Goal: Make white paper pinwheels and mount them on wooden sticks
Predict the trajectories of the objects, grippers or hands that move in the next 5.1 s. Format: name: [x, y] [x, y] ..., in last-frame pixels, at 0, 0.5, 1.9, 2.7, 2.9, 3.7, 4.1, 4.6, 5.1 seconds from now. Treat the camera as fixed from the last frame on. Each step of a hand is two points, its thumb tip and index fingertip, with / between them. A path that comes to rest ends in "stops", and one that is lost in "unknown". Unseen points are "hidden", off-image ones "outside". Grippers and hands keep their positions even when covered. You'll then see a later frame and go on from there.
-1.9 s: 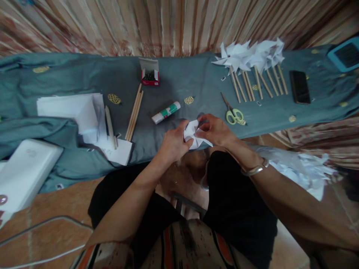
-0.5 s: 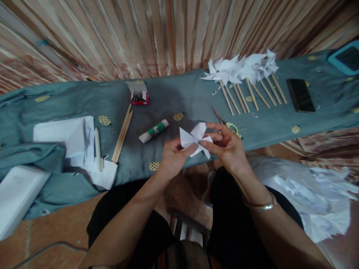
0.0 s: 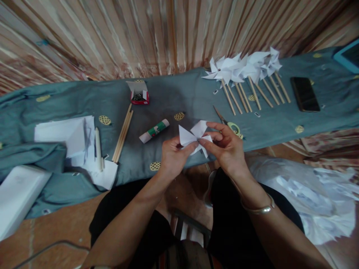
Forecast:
white paper pinwheel: [197, 139] [196, 139] [196, 137] [197, 139] [197, 139] [205, 149] [204, 151] [203, 146] [196, 146]
left hand: [199, 143]/[197, 140] [197, 142]/[197, 139] [197, 142]/[195, 140] [199, 145]/[196, 142] [198, 145]/[197, 142] [192, 150]/[200, 148] [192, 150]/[201, 145] [193, 148]/[197, 144] [195, 149]/[194, 153]
right hand: [200, 141]/[206, 126] [198, 140]/[205, 126] [200, 139]/[205, 126] [200, 143]/[204, 134] [201, 145]/[206, 133] [200, 153]/[200, 146] [199, 153]/[200, 146] [201, 150]/[199, 145] [197, 151]/[197, 147]

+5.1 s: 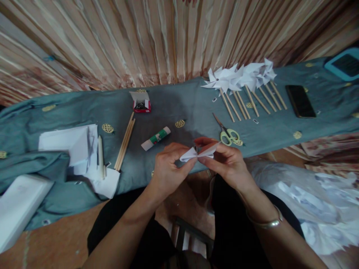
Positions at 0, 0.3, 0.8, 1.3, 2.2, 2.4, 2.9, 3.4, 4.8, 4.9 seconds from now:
white paper pinwheel: [197, 155] [195, 154] [187, 155] [193, 143] [195, 145] [195, 144] [197, 165] [214, 165] [216, 155] [216, 155]
wooden stick: [125, 144] [125, 144] [125, 144] [125, 144] [122, 137] [122, 138] [171, 153] [193, 161] hidden hidden
left hand: [197, 157]/[196, 161] [195, 159]/[194, 161] [188, 160]/[189, 160] [153, 147]/[158, 139] [126, 137]/[128, 136] [127, 136]/[131, 134] [176, 155]/[174, 150] [194, 169]/[196, 161] [200, 167]/[195, 172] [199, 168]/[196, 173]
right hand: [199, 160]/[199, 155] [196, 161]/[196, 156] [189, 162]/[186, 153] [196, 147]/[197, 144] [198, 148]/[198, 143] [199, 148]/[197, 143] [202, 172]/[201, 166] [218, 165]/[217, 160] [225, 155]/[222, 152] [224, 154]/[221, 151]

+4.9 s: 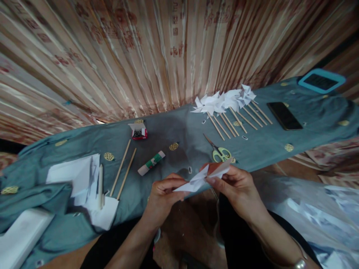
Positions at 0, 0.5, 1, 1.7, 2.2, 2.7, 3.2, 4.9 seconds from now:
white paper pinwheel: [203, 179] [199, 172] [194, 166] [193, 169] [190, 177] [185, 181] [183, 183] hidden
wooden stick: hidden [176, 206] [177, 206] [187, 214] [194, 222] [192, 234] [196, 235] [196, 236]
left hand: [190, 192]/[187, 197] [191, 191]/[190, 194] [190, 186]/[187, 189] [195, 193]/[195, 190] [201, 202]/[199, 200] [197, 206]/[197, 202] stops
right hand: [207, 178]/[205, 176] [202, 173]/[200, 170] [195, 168]/[196, 167] [193, 170]/[196, 171] [191, 179]/[193, 177] [184, 185]/[190, 181] [181, 186]/[189, 178] unknown

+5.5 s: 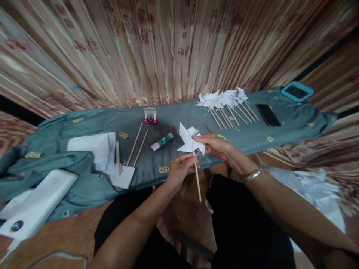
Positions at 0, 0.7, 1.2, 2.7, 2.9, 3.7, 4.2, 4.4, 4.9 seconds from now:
white paper pinwheel: [191, 139] [202, 134] [205, 132] [191, 134] [189, 133] [173, 119] [181, 120] [183, 116] [179, 109]
wooden stick: [197, 171] [204, 165] [206, 162] [194, 164] [192, 163] [184, 148] [188, 152] [187, 146] [180, 140]
left hand: [201, 157]/[198, 156] [209, 150]/[205, 151] [211, 148]/[207, 149] [199, 150]/[196, 150] [196, 148]/[193, 148] [186, 138]/[181, 136] [193, 140]/[188, 139] [192, 142]/[187, 140] [186, 142]/[183, 140]
right hand: [191, 138]/[192, 141] [205, 130]/[206, 132] [207, 129]/[209, 133] [193, 133]/[192, 133] [192, 134]/[190, 133] [183, 158]/[185, 158] [184, 166]/[188, 164] [183, 159]/[186, 159] [177, 155]/[180, 156]

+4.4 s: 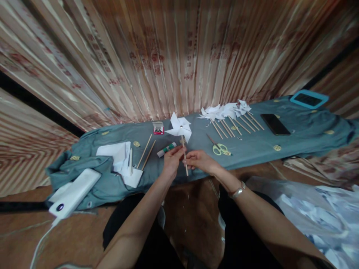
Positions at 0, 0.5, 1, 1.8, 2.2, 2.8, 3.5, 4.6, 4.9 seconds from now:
white paper pinwheel: [181, 127] [178, 122] [185, 126] [187, 131] [188, 132] [198, 140] [197, 141] stops
wooden stick: [185, 152] [179, 147] [185, 151] [189, 155] [189, 156] [195, 165] [193, 166] [190, 166] [187, 163]
left hand: [187, 148]/[186, 147] [183, 148]/[182, 147] [189, 153]/[186, 151] [192, 157]/[189, 155] [192, 158]/[190, 156] [199, 166]/[197, 165] [196, 167]/[196, 166] [193, 167]/[193, 167] [188, 165]/[189, 164]
right hand: [180, 163]/[185, 163] [176, 159]/[179, 161] [182, 163]/[184, 165] [187, 167]/[188, 169] [192, 155]/[191, 159] [201, 138]/[201, 137] [198, 141]/[198, 139] stops

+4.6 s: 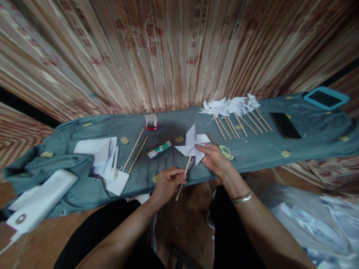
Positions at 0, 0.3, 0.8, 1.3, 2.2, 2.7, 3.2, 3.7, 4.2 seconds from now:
wooden stick: [185, 174] [182, 169] [178, 168] [178, 168] [181, 171] [181, 171] [181, 171] stops
left hand: [189, 176]/[189, 174] [183, 173]/[184, 171] [179, 170]/[180, 168] [179, 171]/[180, 169] [181, 174]/[184, 171] [182, 174]/[185, 172] [183, 174]/[185, 171] [185, 174]/[185, 171] [186, 175]/[185, 171]

